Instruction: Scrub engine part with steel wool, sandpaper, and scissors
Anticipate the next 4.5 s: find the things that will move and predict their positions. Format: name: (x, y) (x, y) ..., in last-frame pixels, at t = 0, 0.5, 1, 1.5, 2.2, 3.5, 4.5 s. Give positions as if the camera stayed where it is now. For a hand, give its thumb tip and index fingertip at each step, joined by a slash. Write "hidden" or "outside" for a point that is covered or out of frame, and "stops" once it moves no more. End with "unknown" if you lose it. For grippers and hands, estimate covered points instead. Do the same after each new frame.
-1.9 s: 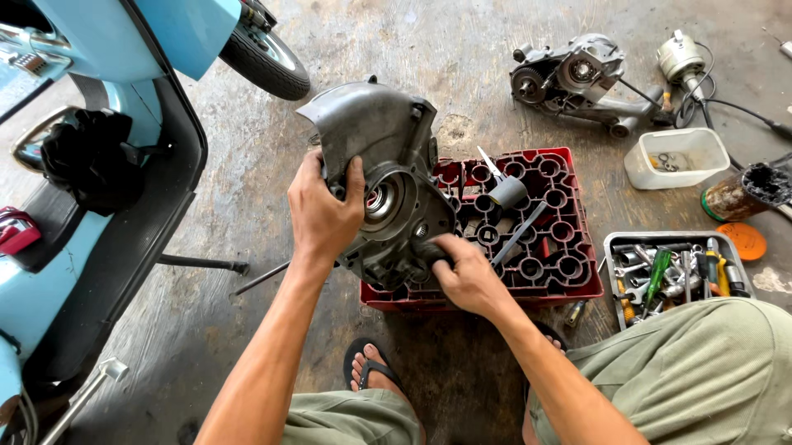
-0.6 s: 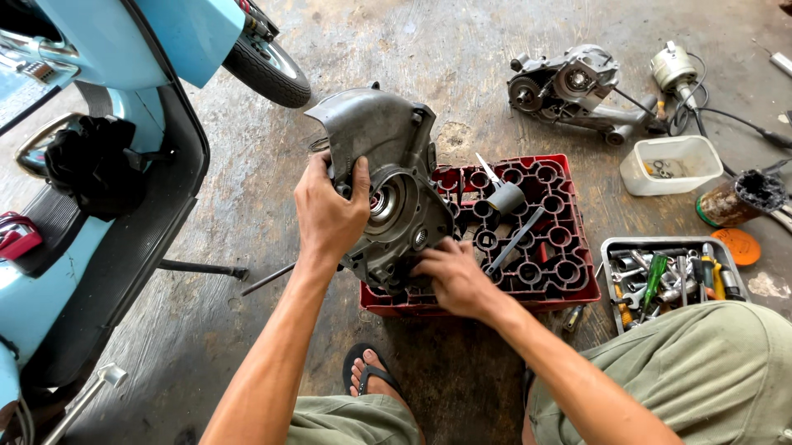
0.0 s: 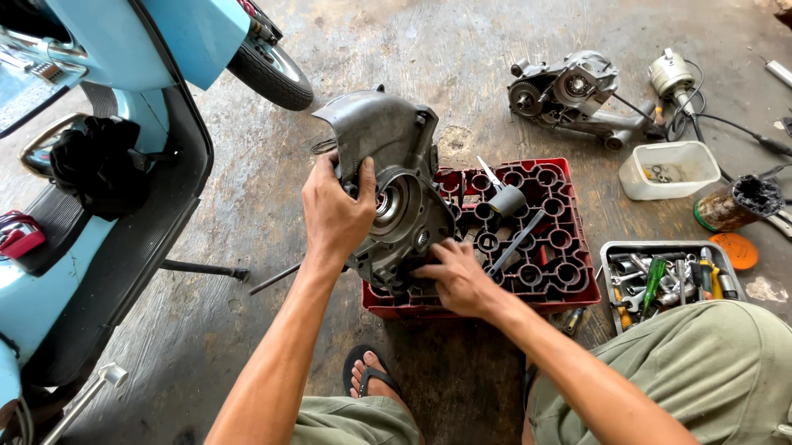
dark gray steel wool pad: (416, 266) (436, 254) (436, 255) (435, 271) (427, 251) (396, 230) (404, 243)
left hand: (368, 160)/(350, 162) (369, 158)/(351, 160) (371, 158)/(352, 158) (371, 155)/(352, 158) (360, 160)/(344, 168) (343, 181)/(349, 189) (352, 172)/(356, 182)
right hand: (444, 278)/(420, 282) (453, 253)/(444, 248) (458, 257)/(455, 262) (440, 290)/(439, 284) (441, 265)/(427, 255) (420, 247)/(407, 238) (420, 259)/(405, 240)

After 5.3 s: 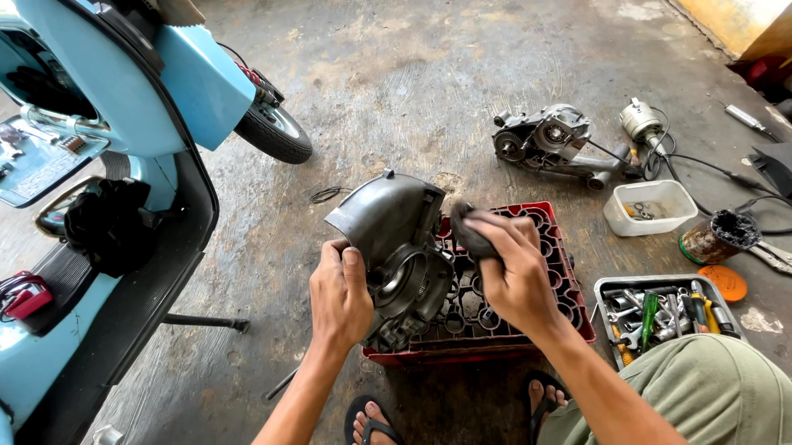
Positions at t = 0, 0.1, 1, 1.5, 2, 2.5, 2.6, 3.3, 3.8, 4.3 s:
gray metal engine casing half: (395, 253) (395, 257) (382, 269) (372, 266) (374, 266) (383, 267) (382, 267) (366, 268) (365, 261) (369, 266)
dark gray steel wool pad: (471, 231) (440, 217) (476, 307) (431, 310) (424, 298) (477, 295) (482, 311) (431, 320) (375, 342) (394, 363)
left hand: (342, 251)/(357, 256) (343, 255)/(358, 260) (320, 304)/(349, 267) (316, 303)/(350, 271) (319, 303)/(344, 269) (325, 303)/(351, 268) (324, 303)/(351, 268) (298, 283)/(337, 243) (303, 284)/(337, 252) (300, 286)/(346, 265)
right hand: (483, 246)/(464, 231) (459, 245)/(439, 224) (491, 315)/(474, 299) (441, 338)/(417, 263) (437, 313)/(409, 275) (483, 291)/(471, 284) (471, 318)/(473, 298) (425, 320)/(403, 278) (359, 355)/(351, 314) (381, 341)/(352, 321)

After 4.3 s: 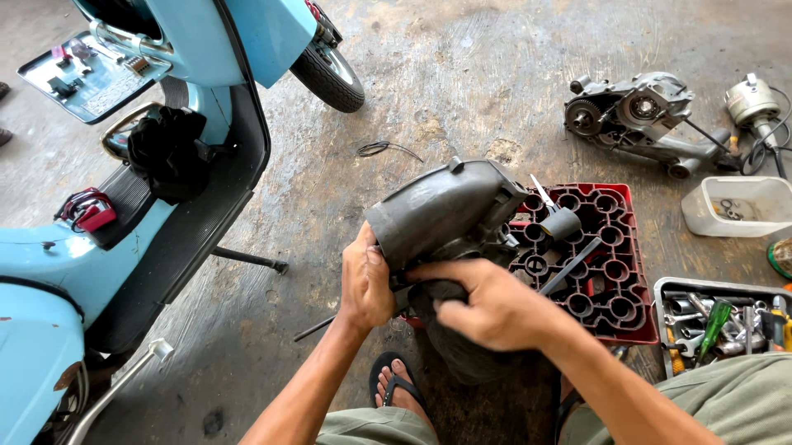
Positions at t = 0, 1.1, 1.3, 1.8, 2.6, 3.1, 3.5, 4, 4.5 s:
gray metal engine casing half: (443, 225) (436, 230) (437, 230) (448, 234) (457, 264) (452, 208) (460, 217) (476, 202) (476, 191)
dark gray steel wool pad: (453, 331) (522, 275) (514, 263) (544, 211) (576, 252) (559, 204) (568, 258) (614, 227) (547, 209)
left hand: (370, 237)/(415, 221) (364, 231)/(404, 201) (362, 225)/(405, 209) (382, 225)/(420, 224) (394, 316)/(419, 266) (385, 172)/(418, 209) (397, 166)/(428, 171) (412, 143)/(440, 156) (426, 136)/(408, 169)
right hand: (442, 306)/(410, 281) (510, 276)/(549, 279) (512, 267)/(547, 263) (535, 209)/(550, 183) (603, 238)/(595, 225) (578, 166)/(557, 167) (607, 239)/(571, 218) (600, 209)/(595, 182) (540, 231)/(545, 198)

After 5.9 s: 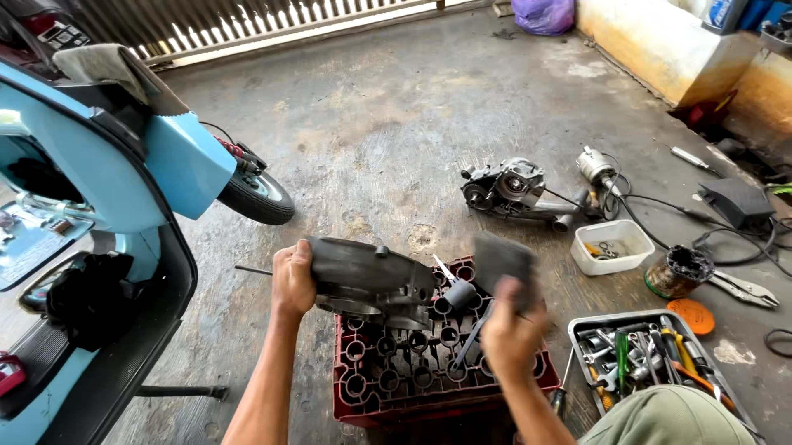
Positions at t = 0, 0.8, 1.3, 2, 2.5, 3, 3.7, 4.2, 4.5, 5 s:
gray metal engine casing half: (369, 282) (358, 275) (370, 272) (374, 329) (382, 317) (352, 325) (334, 322) (343, 319) (334, 321) (311, 327)
dark gray steel wool pad: (504, 268) (414, 267) (510, 324) (453, 391) (423, 400) (358, 400) (442, 444) (468, 402) (448, 380) (416, 400)
left hand: (303, 242)/(298, 273) (297, 239)/(308, 275) (306, 221)/(312, 266) (321, 258)/(352, 267) (356, 223)/(364, 241) (286, 287)/(294, 272) (288, 262)/(294, 228) (286, 239)/(280, 218) (305, 280)/(252, 238) (266, 305)/(229, 299)
right hand: (508, 285)/(503, 277) (408, 289)/(407, 257) (532, 321)/(525, 315) (437, 391)/(429, 350) (394, 393)/(399, 386) (344, 402)/(338, 406) (465, 412)/(457, 405) (483, 390)/(485, 371) (451, 364)/(453, 354) (425, 395)/(418, 384)

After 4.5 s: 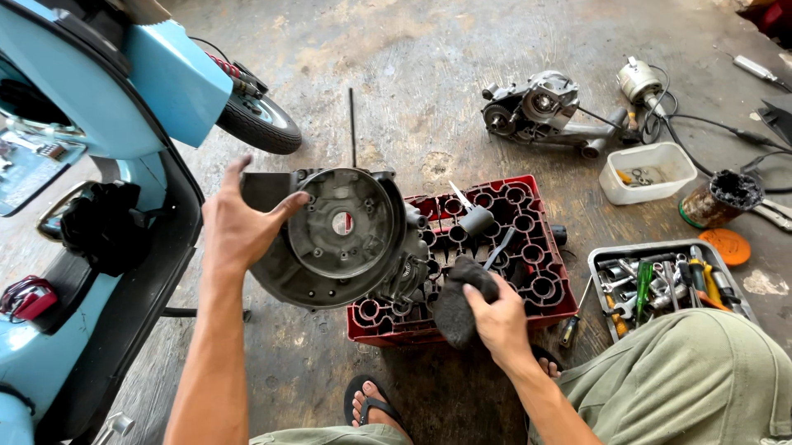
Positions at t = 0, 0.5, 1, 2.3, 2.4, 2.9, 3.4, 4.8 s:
gray metal engine casing half: (339, 240) (319, 250) (350, 272) (360, 270) stops
dark gray steel wool pad: (462, 300) (432, 326) (450, 347) (495, 264) stops
gray sandpaper piece: (475, 221) (475, 221) (475, 221) (475, 221) (475, 221) (475, 220) (454, 255) (438, 259)
left hand: (307, 197)/(248, 154) (272, 228)/(234, 223) (300, 256)/(286, 275) (313, 236)/(293, 239) (317, 234)/(301, 235) (378, 239)/(378, 224) (421, 310)/(407, 248) (426, 323)/(416, 257)
right hand: (464, 288)/(466, 278) (437, 317)/(430, 307) (458, 341)/(446, 305) (494, 285)/(507, 259) (492, 248)/(500, 235) (474, 234)/(472, 219) (449, 267)/(438, 253) (446, 276)/(433, 266)

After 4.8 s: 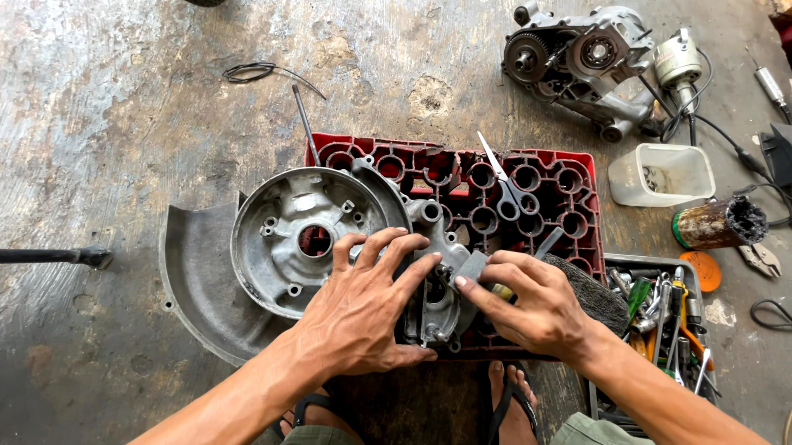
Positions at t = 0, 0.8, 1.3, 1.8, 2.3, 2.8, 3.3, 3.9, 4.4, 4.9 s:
gray sandpaper piece: (475, 273) (473, 312) (475, 306) (474, 312) (472, 318) (471, 321) (474, 322) (475, 321) (476, 301) (471, 277)
right hand: (485, 306)/(462, 281) (469, 321)/(460, 313) (487, 326)/(464, 305) (478, 318)/(463, 302) (475, 334)/(464, 301) (474, 332)/(464, 307) (476, 331)/(467, 307) (480, 344)/(462, 314) (483, 323)/(465, 295) (481, 298)/(460, 276)

